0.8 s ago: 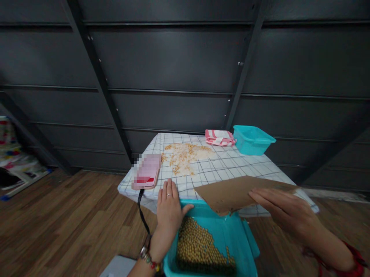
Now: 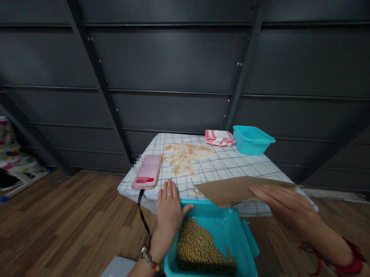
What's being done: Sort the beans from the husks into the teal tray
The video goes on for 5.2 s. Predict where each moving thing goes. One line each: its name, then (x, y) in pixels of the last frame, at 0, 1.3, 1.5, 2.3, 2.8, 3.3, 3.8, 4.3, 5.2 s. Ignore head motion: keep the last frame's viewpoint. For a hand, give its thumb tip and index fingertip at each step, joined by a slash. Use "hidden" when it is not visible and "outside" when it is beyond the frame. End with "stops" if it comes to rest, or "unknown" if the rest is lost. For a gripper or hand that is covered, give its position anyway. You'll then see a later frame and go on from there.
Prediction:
brown cardboard sheet: (242, 190) (249, 190) (244, 184) (230, 166) (202, 146) (211, 152) (212, 152) (212, 154) (221, 157)
left hand: (190, 202)/(174, 182) (191, 201)/(175, 182) (192, 201)/(176, 182) (192, 203)/(174, 183) (190, 203)/(173, 183) (196, 202)/(177, 182) (197, 201)/(180, 181) (199, 200)/(181, 181) (194, 200)/(178, 180)
right hand: (273, 196)/(249, 192) (281, 197)/(256, 190) unknown

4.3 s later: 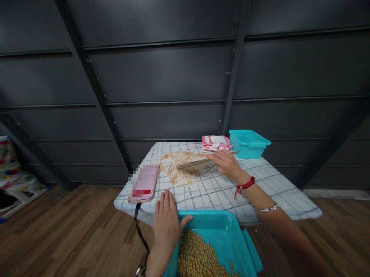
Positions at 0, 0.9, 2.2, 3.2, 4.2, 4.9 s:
brown cardboard sheet: (200, 164) (209, 166) (226, 171) (234, 178) (237, 186) (226, 186)
right hand: (218, 161)/(205, 157) (225, 166)/(212, 163) (243, 173)/(229, 169) (254, 184)/(237, 177) (260, 191)/(240, 185) (248, 191)/(228, 185)

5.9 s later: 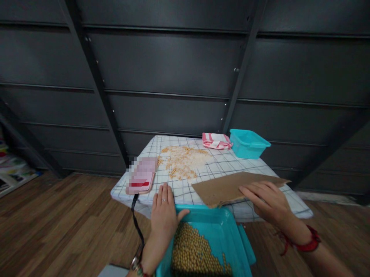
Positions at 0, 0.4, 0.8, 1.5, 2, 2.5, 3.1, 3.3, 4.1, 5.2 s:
brown cardboard sheet: (234, 188) (239, 187) (239, 190) (236, 192) (237, 197) (238, 203) (235, 183) (234, 176) (222, 175) (224, 174)
left hand: (187, 208)/(170, 187) (187, 208)/(169, 187) (186, 204)/(169, 186) (185, 202)/(170, 186) (184, 201)/(169, 184) (181, 201)/(168, 185) (186, 206)/(170, 186) (186, 209)/(171, 187) stops
right hand: (258, 193)/(238, 190) (263, 193)/(246, 188) (262, 199)/(245, 192) (261, 199)/(243, 193) unknown

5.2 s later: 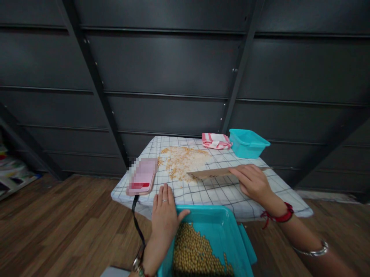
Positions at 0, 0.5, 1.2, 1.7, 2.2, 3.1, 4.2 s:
brown cardboard sheet: (223, 172) (227, 181) (229, 184) (228, 182) (231, 182) (232, 189) (233, 187)
right hand: (243, 177)/(227, 171) (250, 184)/(231, 178) (256, 188)/(234, 181) (253, 187)/(232, 180) (257, 188)/(237, 181) (259, 195)/(240, 188) (262, 192)/(242, 185)

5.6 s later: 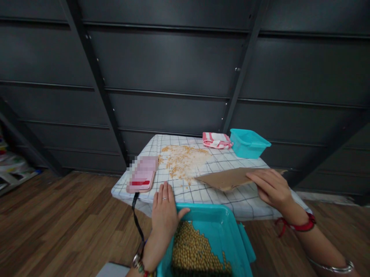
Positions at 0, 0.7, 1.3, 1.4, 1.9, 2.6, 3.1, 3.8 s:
brown cardboard sheet: (235, 178) (238, 183) (238, 187) (238, 184) (237, 190) stops
right hand: (260, 181)/(243, 174) (263, 186)/(245, 181) (266, 189)/(248, 183) (266, 188)/(248, 181) (265, 193)/(245, 188) (265, 194)/(245, 190) (264, 194)/(245, 191) (264, 193)/(245, 185)

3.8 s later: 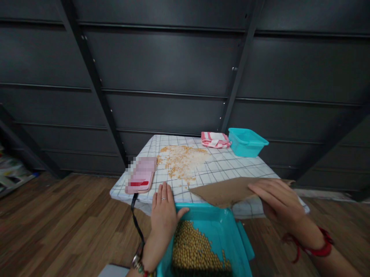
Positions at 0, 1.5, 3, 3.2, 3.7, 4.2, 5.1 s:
brown cardboard sheet: (234, 191) (227, 184) (233, 193) (233, 197) (234, 194) (235, 190) (235, 183)
right hand: (264, 194)/(244, 186) (254, 186)/(234, 182) (262, 196)/(242, 191) (263, 199)/(244, 194) (263, 198)/(243, 193) (261, 195)/(243, 188) (259, 186)/(239, 181)

